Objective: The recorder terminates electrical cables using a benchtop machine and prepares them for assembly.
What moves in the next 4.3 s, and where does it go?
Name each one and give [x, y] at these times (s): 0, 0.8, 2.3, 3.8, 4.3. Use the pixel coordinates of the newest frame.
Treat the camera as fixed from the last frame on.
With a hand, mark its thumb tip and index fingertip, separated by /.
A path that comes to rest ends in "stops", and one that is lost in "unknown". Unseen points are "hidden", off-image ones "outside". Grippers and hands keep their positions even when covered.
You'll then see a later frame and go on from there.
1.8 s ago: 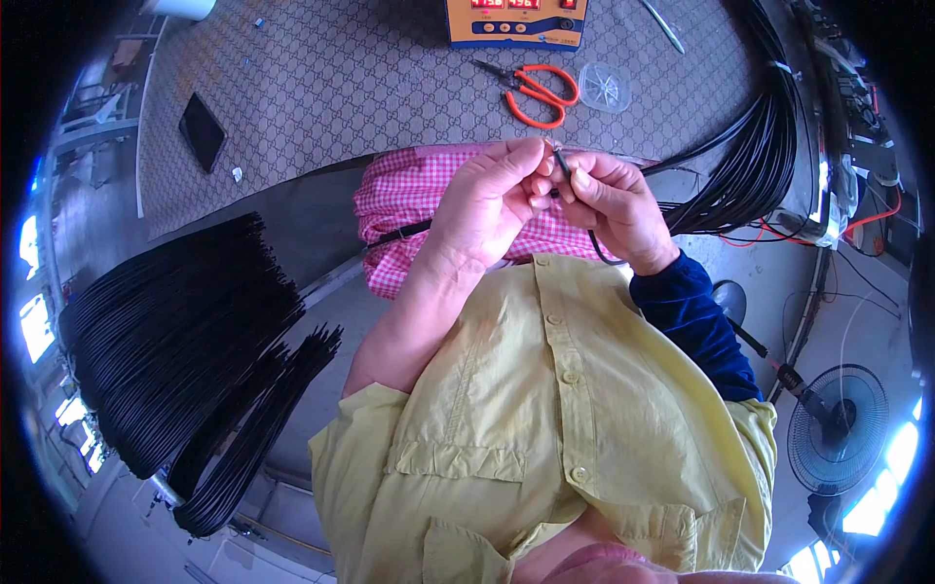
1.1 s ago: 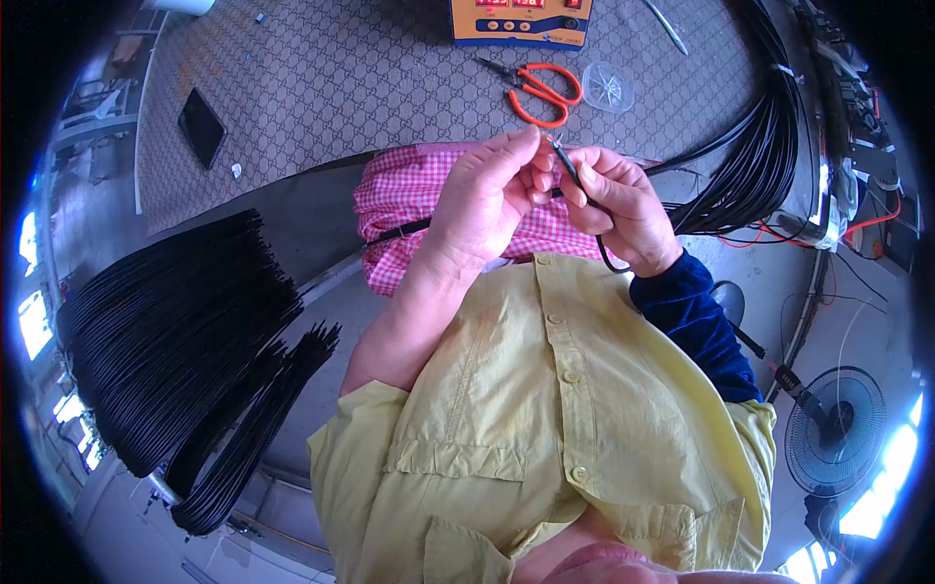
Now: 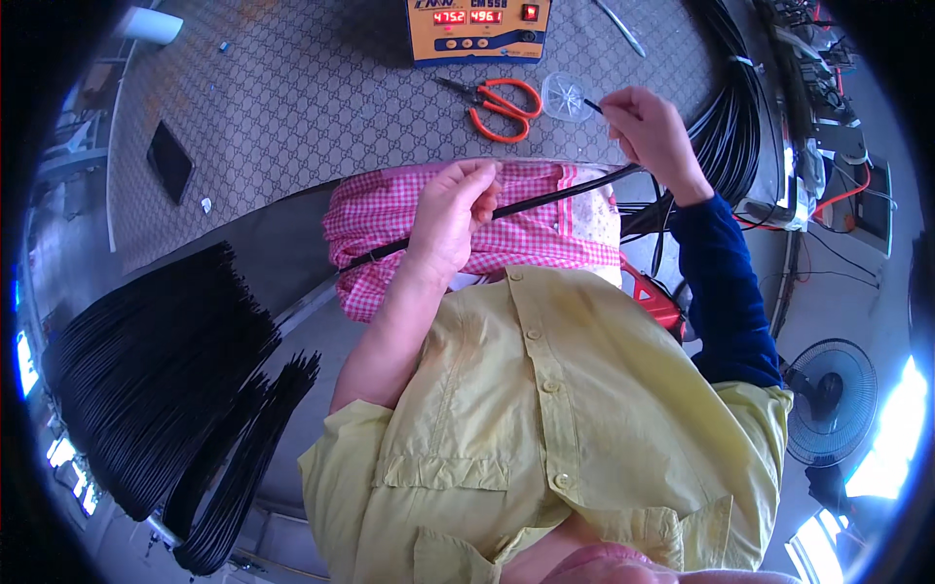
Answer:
black cable with stripped end: [659, 204] [658, 171] [632, 66] [621, 49] [625, 53]
left hand: [487, 168]/[496, 168] [477, 183]/[485, 183] [454, 157]/[464, 156] stops
right hand: [608, 109]/[605, 108] [606, 106]/[605, 107] outside outside outside

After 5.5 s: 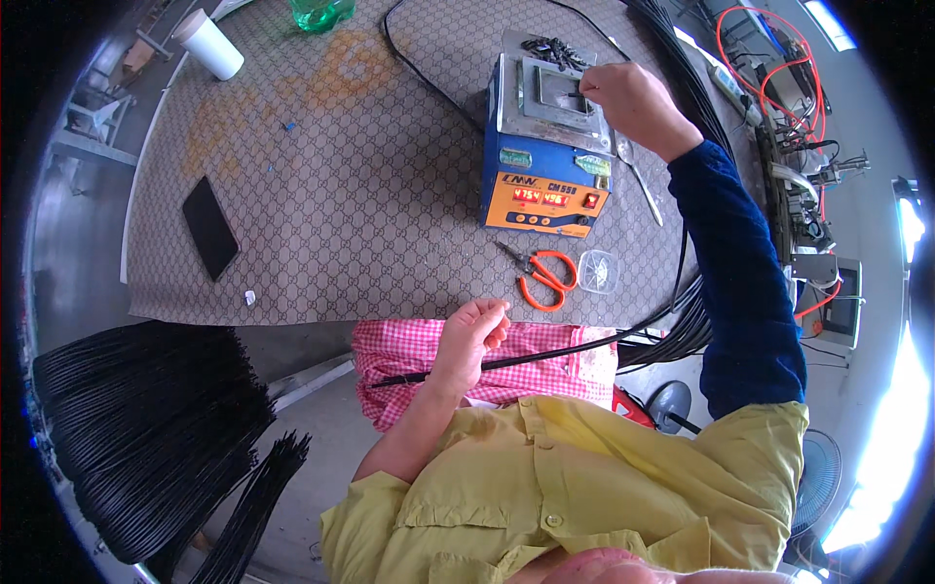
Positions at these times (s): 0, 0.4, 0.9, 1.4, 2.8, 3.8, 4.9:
black cable with stripped end: [684, 241] [680, 243] [683, 243] [677, 243] [677, 281] [658, 295] [639, 245]
left hand: [498, 307]/[506, 308] [497, 307]/[506, 309] [497, 307]/[507, 307] [497, 306]/[506, 308] [583, 183]/[598, 182] [584, 169]/[607, 185] [532, 215]/[546, 213]
right hand: [596, 88]/[591, 88] [591, 90]/[589, 90] [596, 92]/[594, 91] [591, 93]/[590, 91] [652, 171]/[634, 176] [636, 203]/[622, 200] [595, 107]/[593, 102]

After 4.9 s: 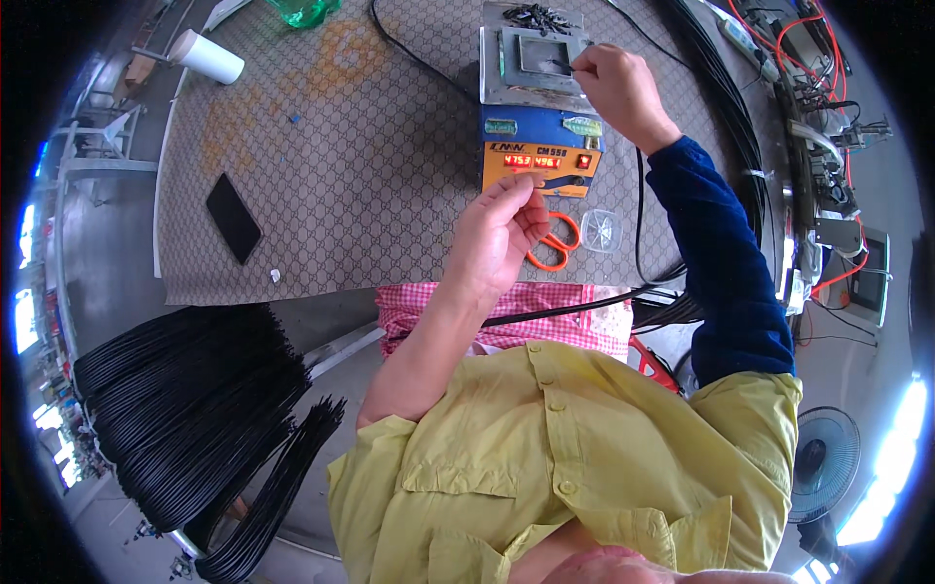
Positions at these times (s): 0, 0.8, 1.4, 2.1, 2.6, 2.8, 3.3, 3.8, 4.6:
black cable with stripped end: [640, 204] [637, 203] [578, 277] [562, 294] [555, 295] [555, 296] [555, 298] [552, 303] [556, 309]
left hand: [520, 180]/[536, 177] [518, 184]/[529, 178] [542, 186]/[553, 180] [542, 221]/[540, 206] [548, 224]/[539, 204] [548, 231]/[539, 200] [546, 236]/[542, 221] [543, 242]/[540, 230] [543, 245]/[532, 227]
right hand: [583, 68]/[581, 63] [580, 73]/[580, 69] [561, 205]/[560, 191] [562, 199]/[557, 198] [562, 209]/[556, 208] [563, 211]/[557, 211] [570, 208]/[563, 210] [565, 215]/[566, 214] [570, 229]/[559, 222]

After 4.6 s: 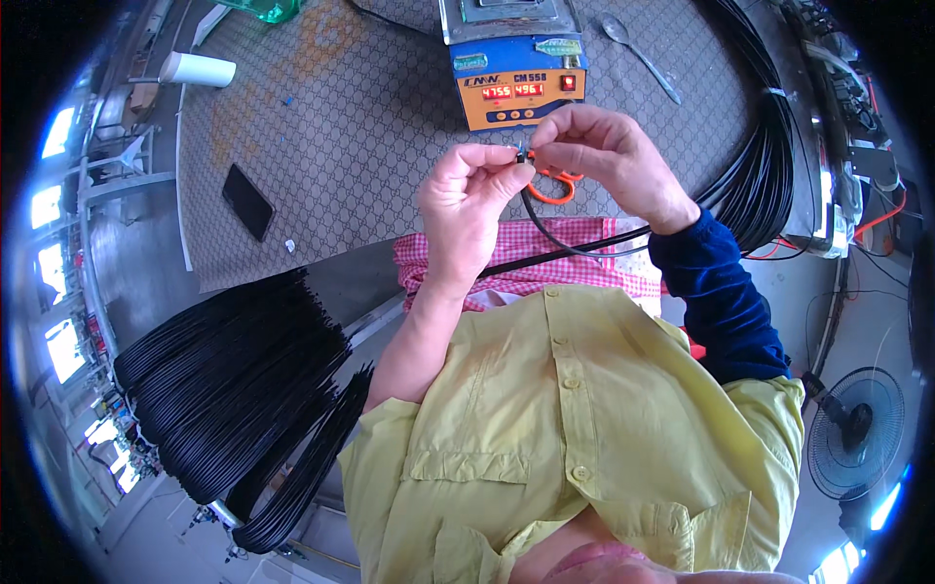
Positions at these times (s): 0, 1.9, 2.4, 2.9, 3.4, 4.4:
black cable with stripped end: [549, 237] [706, 289] hidden hidden hidden hidden
black cable with stripped end: hidden hidden [617, 238] [486, 231] [596, 272] [637, 294]
left hand: [524, 169]/[509, 151] [563, 245]/[560, 233] [556, 264]/[560, 254] [609, 282]/[612, 272] [452, 215]/[500, 221] [508, 237]/[515, 235]
right hand: [551, 148]/[541, 144] [722, 313]/[724, 316] [682, 290]/[682, 288] [505, 252]/[496, 239] [548, 237]/[539, 226] [579, 253]/[566, 247]

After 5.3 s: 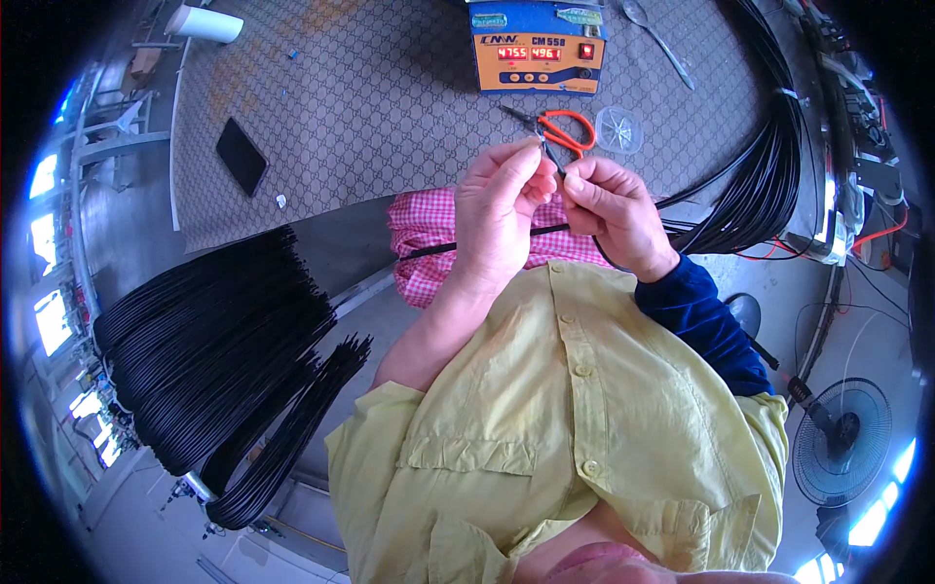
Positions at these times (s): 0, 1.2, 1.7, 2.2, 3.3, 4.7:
black cable with stripped end: [600, 251] [581, 177] [618, 242] [643, 246] [645, 243] [709, 243]
left hand: [525, 152]/[537, 142] [537, 157]/[545, 144] [506, 137]/[548, 146] [518, 143]/[545, 148] [561, 153]/[581, 159] [559, 197]/[569, 195]
right hand: [576, 176]/[569, 181] [576, 187]/[590, 181] [577, 185]/[584, 180] [617, 173]/[610, 166] [629, 177]/[612, 185] [659, 132]/[660, 132]

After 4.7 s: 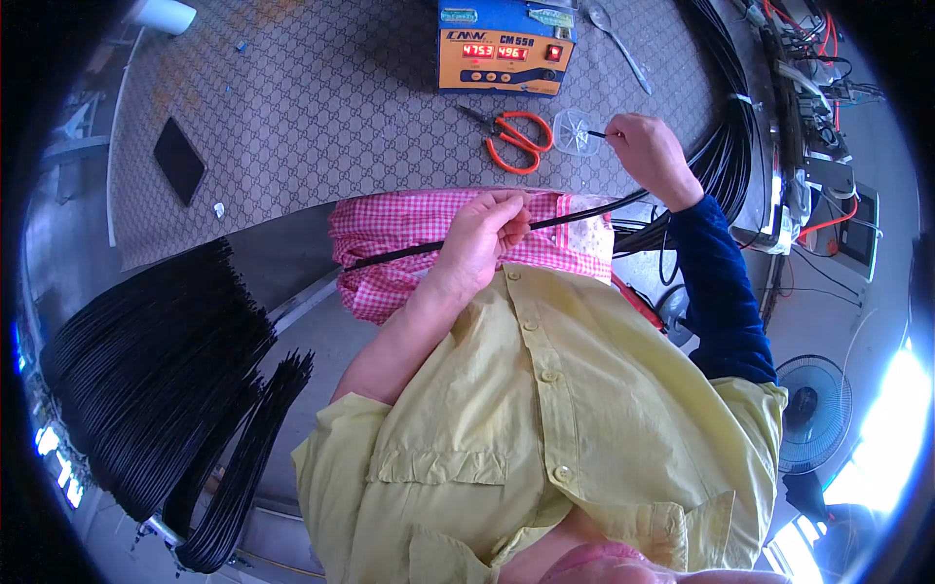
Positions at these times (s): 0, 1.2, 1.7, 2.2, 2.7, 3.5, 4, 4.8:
black cable with stripped end: [663, 241] [678, 137] [653, 111] [653, 112] [657, 119] [692, 121] stops
left hand: [514, 200]/[524, 197] [482, 196]/[490, 197] [468, 182]/[479, 183] stops
right hand: [615, 134]/[615, 134] outside outside outside outside outside outside outside

